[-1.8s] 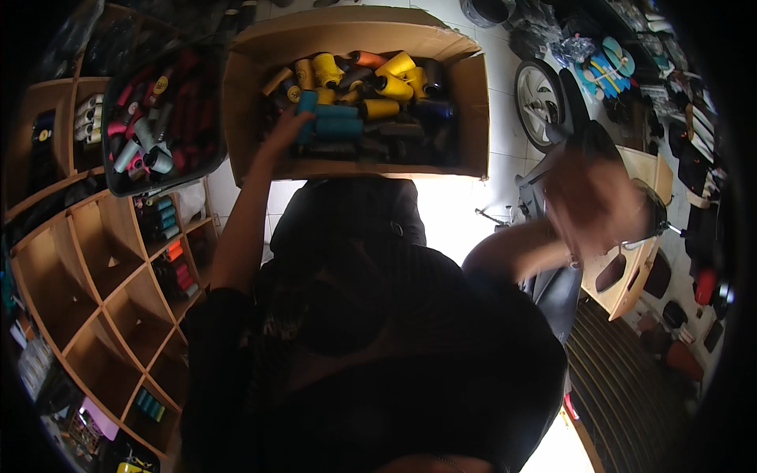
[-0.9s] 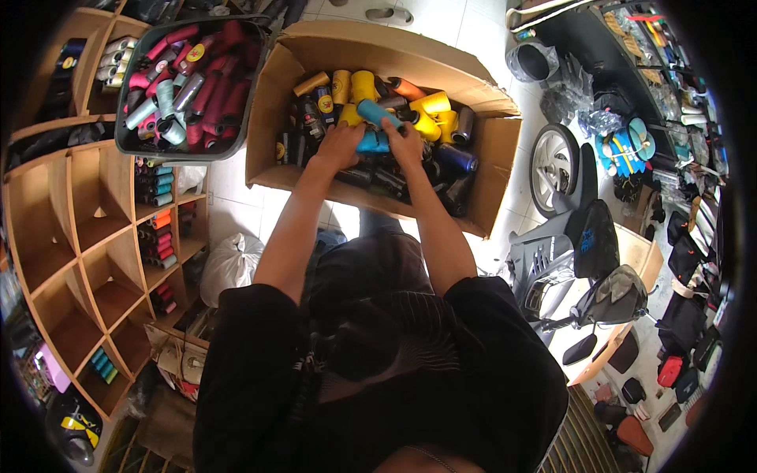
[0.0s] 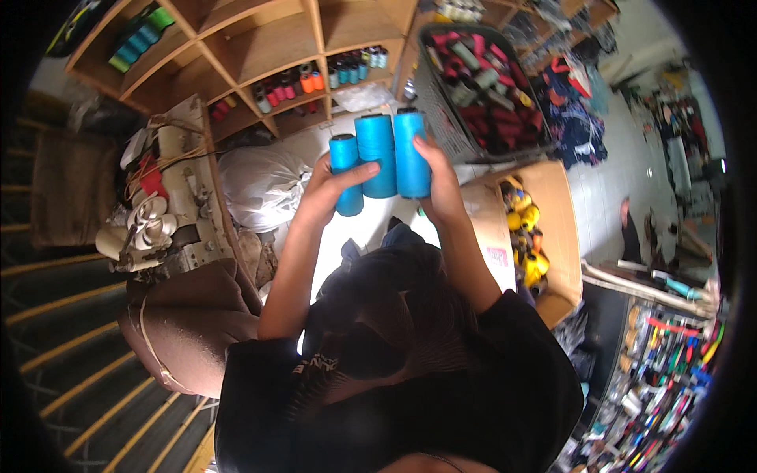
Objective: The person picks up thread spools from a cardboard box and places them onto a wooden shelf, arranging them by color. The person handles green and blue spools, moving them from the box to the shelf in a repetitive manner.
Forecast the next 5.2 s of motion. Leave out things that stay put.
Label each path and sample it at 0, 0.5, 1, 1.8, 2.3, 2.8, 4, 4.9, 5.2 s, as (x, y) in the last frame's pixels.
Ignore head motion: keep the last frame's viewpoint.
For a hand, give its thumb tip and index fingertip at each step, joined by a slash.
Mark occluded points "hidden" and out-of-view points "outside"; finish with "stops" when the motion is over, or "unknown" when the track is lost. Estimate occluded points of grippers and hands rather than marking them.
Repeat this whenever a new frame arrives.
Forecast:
slim blue thread spool: (345, 175) (260, 133) (167, 113) (130, 85) (136, 75) stops
thick blue thread spool: (376, 155) (281, 98) (183, 62) (166, 19) stops
light blue thread spool: (412, 154) (301, 106) (180, 92) (131, 72) (138, 62) stops
left hand: (375, 166)/(372, 152) (267, 108)/(265, 118) (182, 91)/(175, 95) (129, 70)/(131, 72) (140, 60)/(138, 63) stops
right hand: (418, 137)/(397, 130) (301, 86)/(286, 94) (180, 81)/(181, 75) (163, 30)/(172, 13) (165, 32)/(178, 12) (151, 37)/(157, 35) (150, 54)/(156, 50) stops

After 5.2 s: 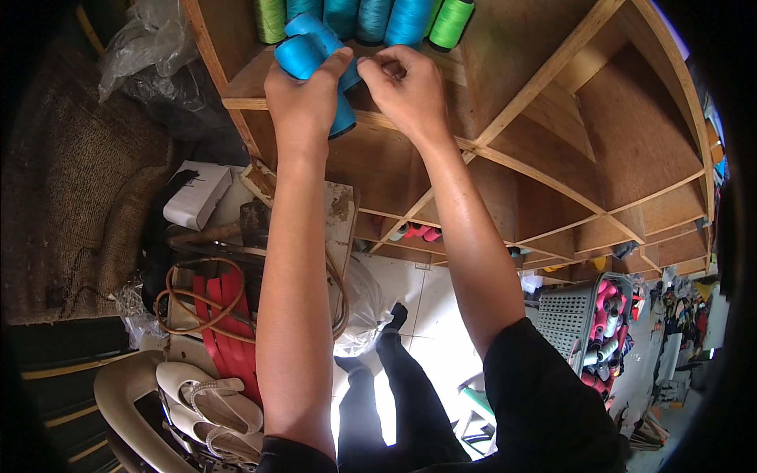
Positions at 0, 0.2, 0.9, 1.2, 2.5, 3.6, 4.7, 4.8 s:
slim blue thread spool: (315, 85) (315, 85) (317, 86) (317, 85) (318, 85) (316, 86) (258, 92) (253, 92)
light blue thread spool: (323, 50) (323, 49) (324, 48) (324, 47) (324, 49) (323, 47) (281, 49) (282, 51)
grey-blue thread spool: (373, 20) (373, 20) (373, 20) (373, 20) (373, 20) (373, 20) (343, 29) (326, 30)
left hand: (346, 50)/(329, 54) (346, 51)/(330, 53) (348, 49)/(331, 50) (346, 48)/(330, 50) (345, 49)/(328, 52) (347, 52)/(326, 55) (299, 59)/(285, 53) (298, 63)/(289, 53)
right hand: (359, 64)/(373, 68) (359, 65)/(373, 70) (362, 63)/(372, 66) (362, 62)/(372, 65) (363, 62)/(375, 67) (363, 63)/(375, 71) (334, 6)/outside (314, 16)/(319, 3)

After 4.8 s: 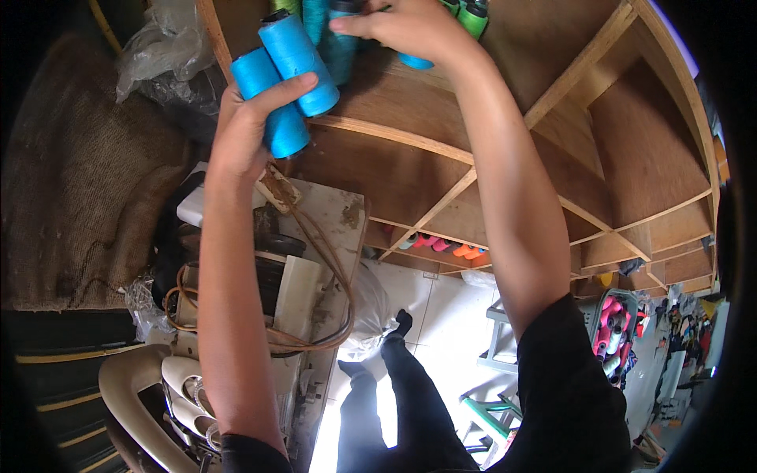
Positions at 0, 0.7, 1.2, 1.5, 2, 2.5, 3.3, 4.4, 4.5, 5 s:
slim blue thread spool: (270, 103) (239, 118) (244, 116) (268, 83) (253, 92) (257, 99) (259, 94) (273, 73) (270, 73) (279, 82)
thick blue thread spool: (416, 54) (416, 54) (416, 54) (416, 54) (416, 54) (416, 54) (416, 54) (435, 27) stops
light blue thread spool: (298, 64) (262, 74) (268, 72) (299, 45) (279, 56) (280, 66) (279, 64) (286, 43) (284, 44) (301, 48)
grey-blue thread spool: (342, 43) hidden hidden hidden hidden (320, 18) stops
teal thread spool: (315, 20) (315, 20) (315, 20) (315, 20) (315, 20) (315, 20) (351, 27) (357, 17) stops
teal thread spool: hidden hidden (380, 46) (395, 24) stops
dark green thread spool: hidden (313, 37) (344, 33) (354, 36) (321, 46) hidden hidden hidden hidden hidden
left hand: (314, 77)/(305, 65) (270, 85)/(266, 65) (275, 83)/(272, 66) (303, 53)/(303, 42) (268, 64)/(287, 38) (284, 64)/(278, 65) (287, 60)/(278, 62) (296, 42)/(284, 44) (292, 43)/(283, 45) (309, 47)/(310, 38)
right hand: (330, 29)/(334, 16) outside outside outside (300, 19)/(295, 9) outside (345, 9)/outside (419, 46)/(443, 38) (406, 61)/(442, 49) (370, 64)/(407, 45)

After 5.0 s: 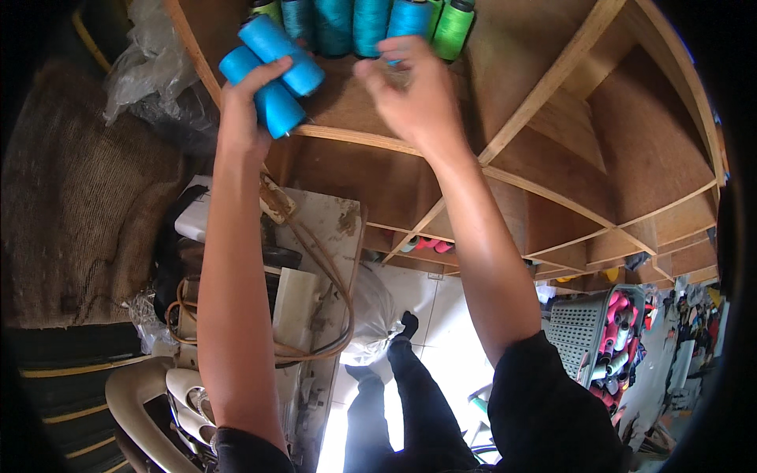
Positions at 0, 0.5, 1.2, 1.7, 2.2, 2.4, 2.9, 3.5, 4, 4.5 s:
slim blue thread spool: (261, 92) (340, 48) (365, 53) (405, 55) (440, 32) (445, 32) (445, 33) stops
thick blue thread spool: (407, 26) (407, 26) (407, 26) (407, 26) (407, 26) (407, 26) (412, 25) (410, 25) (422, 23) hidden
light blue thread spool: (282, 56) (455, 40) (442, 41) (450, 65) (458, 62) (464, 66) (470, 65) (467, 54) (468, 52) (472, 36)
left hand: (288, 55)/(291, 45) (394, 30)/(366, 27) (396, 54)/(359, 35) (415, 69)/(392, 37) (428, 72)/(431, 51) (422, 77)/(435, 63) (440, 93)/(439, 65) (421, 81)/(437, 62) (414, 48)/(418, 26) (454, 56)/(462, 9)
right hand: (354, 67)/(391, 44) (432, 62)/(464, 61) (428, 79)/(453, 59) (433, 86)/(457, 85) (433, 102)/(464, 94) (424, 129)/(456, 100) (415, 127)/(450, 97) (426, 104)/(447, 85) (429, 104)/(457, 83) (448, 99)/(446, 57)

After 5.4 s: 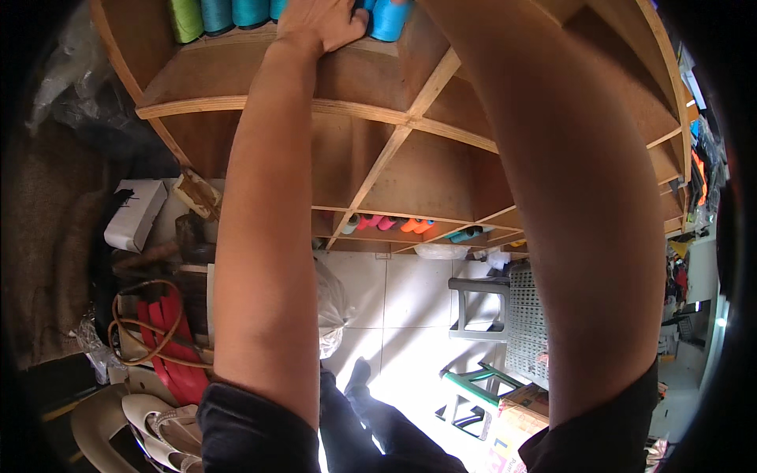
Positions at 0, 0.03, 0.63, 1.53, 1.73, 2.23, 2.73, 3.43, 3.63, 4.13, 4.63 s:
slim blue thread spool: (364, 7) (364, 7) (364, 7) (364, 7) (364, 7) outside outside stops
light blue thread spool: (389, 18) (389, 18) (388, 14) (203, 21) (203, 24) (211, 16) (198, 10) (167, 13) stops
left hand: (356, 13)/outside (356, 11)/outside outside (248, 27)/(213, 23) (258, 32)/(215, 29) (244, 41)/(202, 36) (222, 44)/(185, 37) (196, 48)/(169, 43) (193, 52)/(167, 46) (205, 48)/(167, 48) (213, 49)/(169, 48)
right hand: outside outside outside outside outside (360, 17)/(383, 12) (352, 22)/(373, 17) (351, 24)/(385, 14) (347, 27)/(374, 18) (343, 28)/(369, 23) (321, 30)/(361, 20)

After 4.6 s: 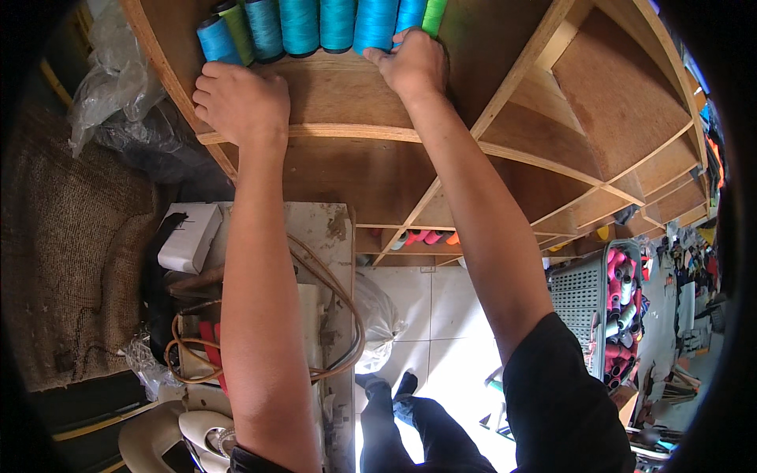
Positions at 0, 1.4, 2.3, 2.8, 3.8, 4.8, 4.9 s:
slim blue thread spool: (409, 17) (406, 20) (411, 22) (394, 24) hidden hidden hidden
left hand: (262, 76)/(219, 75) (311, 73)/(304, 49) (317, 71)/(306, 47) (290, 68)/(281, 60) unknown
right hand: (365, 56)/(400, 45) (390, 51)/(422, 41) (370, 63)/(419, 47) (387, 320)/(400, 302) outside (543, 472)/(542, 472) (541, 465)/(543, 461)

